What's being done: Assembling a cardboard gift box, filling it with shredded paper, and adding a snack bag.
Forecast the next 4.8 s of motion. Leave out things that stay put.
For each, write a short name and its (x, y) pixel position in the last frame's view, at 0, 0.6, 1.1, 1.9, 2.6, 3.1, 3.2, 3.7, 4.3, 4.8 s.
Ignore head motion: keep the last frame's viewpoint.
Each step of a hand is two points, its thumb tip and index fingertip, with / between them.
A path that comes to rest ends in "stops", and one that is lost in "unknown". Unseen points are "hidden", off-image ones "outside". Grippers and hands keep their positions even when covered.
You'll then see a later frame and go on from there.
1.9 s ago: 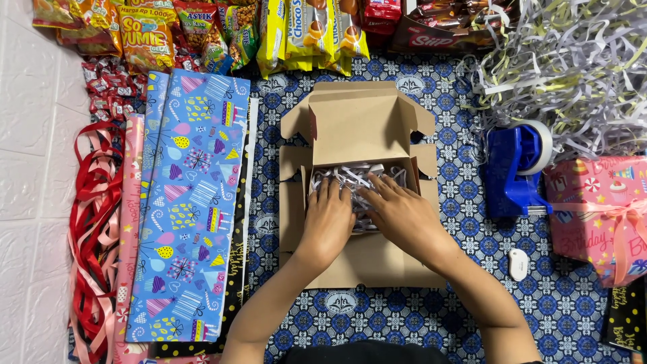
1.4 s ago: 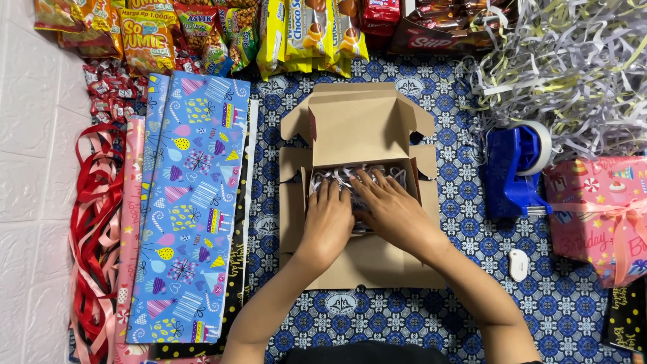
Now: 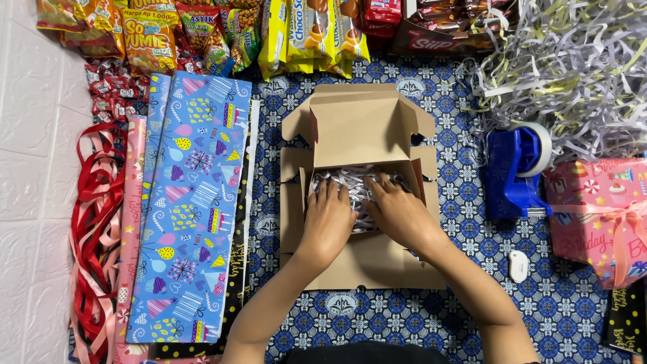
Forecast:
left hand: (354, 216)/(343, 191) (357, 208)/(352, 196) (361, 217)/(350, 221) (334, 188)/(341, 187) (324, 192)/(327, 192) (327, 197)/(325, 196) (328, 196)/(326, 196) (342, 201)/(342, 197) (319, 189)/(325, 192) (344, 219)/(339, 219)
right hand: (368, 202)/(364, 180) (377, 210)/(373, 206) (373, 219)/(380, 228) (360, 203)/(352, 176) (330, 241)/(331, 233) (323, 246)/(332, 239) (326, 244)/(335, 236) (363, 217)/(358, 202) (380, 202)/(360, 201) (376, 191)/(367, 182)

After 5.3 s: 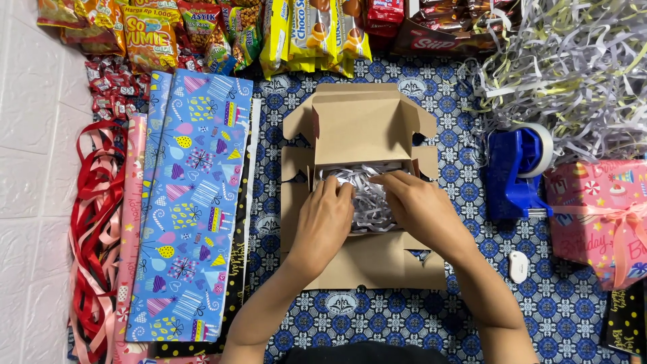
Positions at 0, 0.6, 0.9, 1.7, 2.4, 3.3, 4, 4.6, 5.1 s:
yellow Walens Choco Soes snack bag: (312, 25) (312, 25) (312, 25) (312, 25) (312, 25) (312, 25) (312, 25) (310, 15) (346, 96)
bunch of white shredded paper: (364, 199) (365, 199) (367, 199) (363, 199) (362, 200) (362, 200) (367, 214) stops
left hand: (346, 201)/(348, 198) (352, 203)/(349, 189) (338, 199)/(341, 184) (330, 220)/(326, 214) (330, 222)/(324, 227) (328, 220)/(322, 217) (321, 220)/(315, 201) (313, 219)/(305, 197) (322, 193)/(300, 150)
right hand: (393, 189)/(374, 182) (396, 189)/(372, 179) (421, 216)/(419, 208) (410, 205)/(410, 207) (405, 205)/(403, 210) (386, 212)/(389, 214) (332, 62)/(324, 28) (309, 53)/outside (334, 151)/(356, 61)

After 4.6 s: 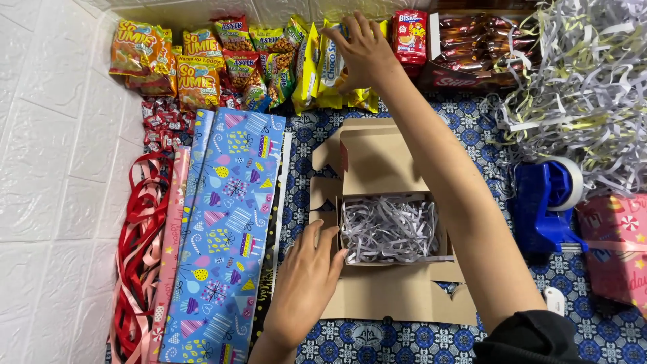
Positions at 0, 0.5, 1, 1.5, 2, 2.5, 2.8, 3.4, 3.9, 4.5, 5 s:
yellow Walens Choco Soes snack bag: (341, 63) (379, 142) (403, 216) (400, 217) (403, 218) (402, 218) (404, 220) (404, 219) (398, 228) (397, 234) (393, 229)
left hand: (344, 251)/(336, 229) (357, 229)/(334, 187) (371, 223)/(369, 199) (356, 211)/(360, 201) (356, 210)/(362, 202) (350, 210)/(365, 199) (352, 214)/(372, 202) (358, 204)/(372, 201) (366, 210)/(357, 201) (371, 226)/(354, 195) (358, 223)/(348, 196)
right hand: (338, 95)/(325, 27) (366, 188)/(388, 111) (455, 212)/(450, 170) (444, 208)/(425, 193) (461, 203)/(430, 207) (455, 204)/(434, 215) (464, 207)/(429, 191) (456, 197)/(433, 188) (429, 206)/(434, 200) (421, 212)/(427, 205) (401, 255)/(393, 218)

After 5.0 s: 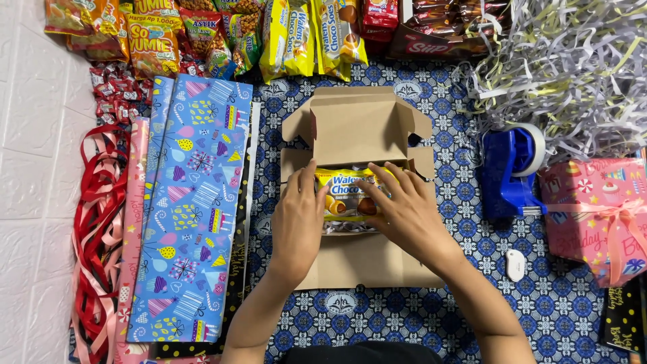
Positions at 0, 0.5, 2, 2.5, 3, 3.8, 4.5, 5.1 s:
left hand: (326, 189)/(315, 162) (317, 194)/(313, 172) (311, 196)/(311, 169) (329, 178)/(327, 157) (354, 212)/(354, 201) (346, 214)/(350, 201) (358, 244)/(355, 197) (350, 238)/(355, 200)
right hand: (370, 221)/(362, 184) (370, 219)/(359, 185) (394, 182)/(384, 158) (397, 198)/(396, 188) (384, 241)/(406, 241) (363, 229)/(361, 197) (359, 249)/(371, 194) (379, 234)/(372, 194)

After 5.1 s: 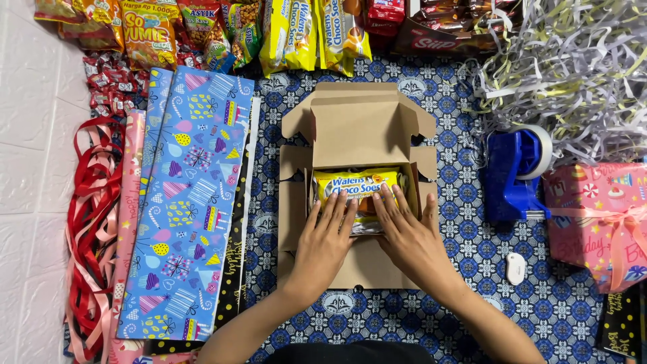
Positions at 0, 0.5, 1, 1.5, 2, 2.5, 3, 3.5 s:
left hand: (350, 239)/(357, 202) (349, 236)/(357, 197) (358, 241)/(357, 199) (357, 241)/(358, 201) (362, 249)/(364, 236) (346, 250)/(363, 236) (351, 245)/(360, 234) (344, 253)/(363, 237)
right hand: (379, 237)/(374, 196) (372, 233)/(373, 193) (363, 247)/(368, 201) (362, 245)/(367, 200) (389, 217)/(357, 199) (363, 211)/(342, 185) (374, 218)/(336, 197) (369, 211)/(336, 191)

